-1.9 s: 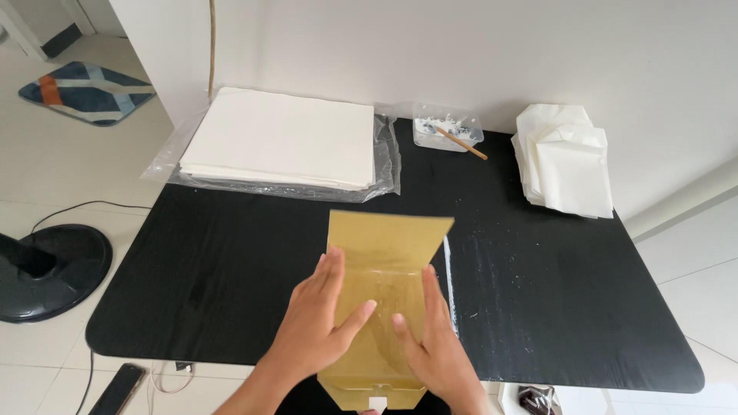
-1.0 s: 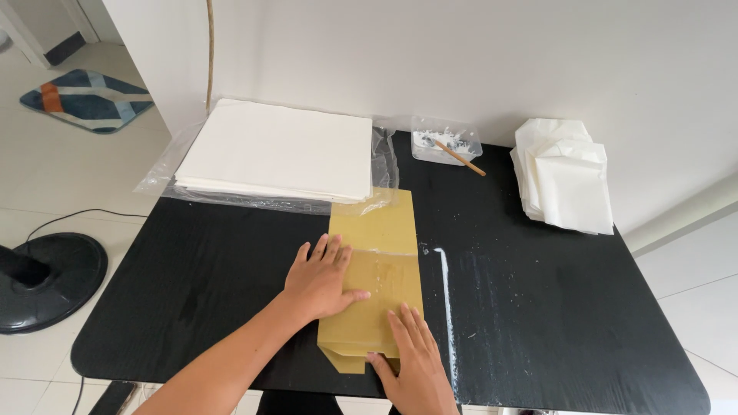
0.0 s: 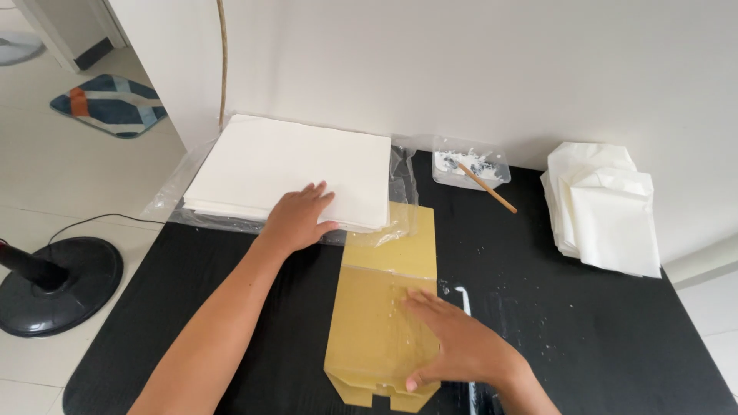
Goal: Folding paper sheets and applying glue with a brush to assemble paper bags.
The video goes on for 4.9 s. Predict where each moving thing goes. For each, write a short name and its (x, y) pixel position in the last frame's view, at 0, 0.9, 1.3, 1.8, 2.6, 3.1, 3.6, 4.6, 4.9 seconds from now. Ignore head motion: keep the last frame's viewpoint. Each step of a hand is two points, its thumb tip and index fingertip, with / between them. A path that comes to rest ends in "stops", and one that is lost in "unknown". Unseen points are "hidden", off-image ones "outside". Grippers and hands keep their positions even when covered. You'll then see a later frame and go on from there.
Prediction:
white paper sheet: (295, 169) (298, 169) (277, 260) (212, 358) (320, 356) (330, 355) stops
left hand: (336, 225)/(332, 193) (327, 208)/(313, 218) (272, 309)/(261, 306) outside (328, 414)/(314, 355) outside/(311, 352) outside/(320, 351) outside/(321, 353) outside/(319, 351)
right hand: (403, 389)/(400, 299) (408, 391)/(398, 305) (417, 403)/(407, 333) (424, 387)/(422, 367) (417, 386)/(424, 393) (419, 387)/(425, 390) (419, 386)/(425, 387) stops

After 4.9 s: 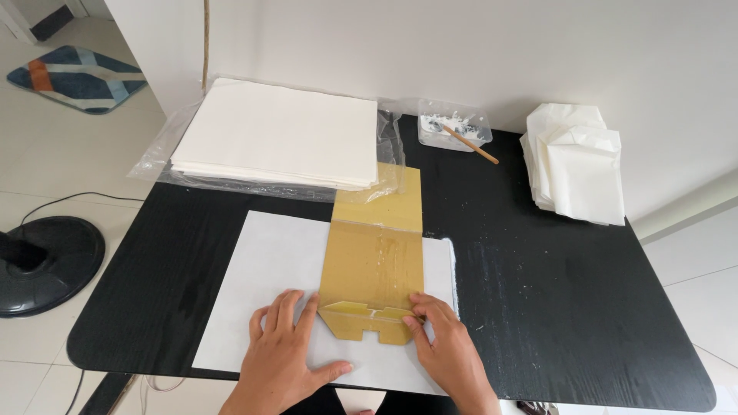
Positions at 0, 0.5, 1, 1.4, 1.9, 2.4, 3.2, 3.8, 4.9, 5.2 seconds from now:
white paper sheet: (330, 299) (329, 298) (330, 298) (330, 298) (330, 298) (330, 298) (330, 298) (330, 298) (333, 299) (347, 299)
left hand: (351, 365)/(315, 298) (353, 367)/(312, 297) (352, 368)/(313, 298) (350, 368)/(313, 299) (351, 368)/(313, 300) (352, 367)/(313, 298) (352, 374)/(312, 299) (267, 394)/(234, 303) (270, 378)/(230, 293) (252, 302)/(254, 283)
right hand: (408, 321)/(412, 320) (407, 323)/(410, 322) (405, 325)/(407, 325) (401, 330)/(407, 328) (402, 331)/(407, 330) (407, 331)/(409, 329) (394, 340)/(405, 330) (394, 344)/(404, 327) (390, 344)/(397, 324) (388, 342)/(398, 324)

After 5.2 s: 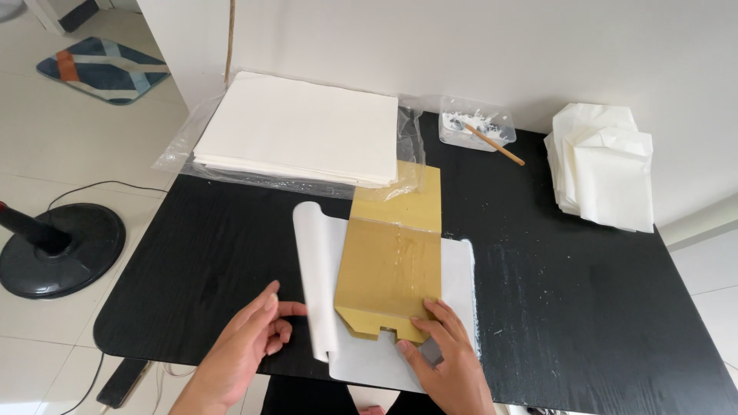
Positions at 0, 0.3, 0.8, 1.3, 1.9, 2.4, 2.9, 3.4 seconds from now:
white paper sheet: (363, 297) (384, 299) (391, 307) stops
left hand: (270, 297)/(271, 278) (317, 262)/(325, 259) (363, 283)/(348, 254) (373, 292)/(363, 258) (384, 300)/(372, 246) (384, 301)/(374, 243) (377, 280)/(363, 232) (384, 291)/(369, 237)
right hand: (403, 343)/(413, 325) (402, 343)/(412, 326) (399, 345)/(420, 310) (418, 338)/(406, 322) (413, 334)/(425, 305) (427, 348)/(426, 319) (430, 343)/(427, 327) (430, 344)/(419, 329)

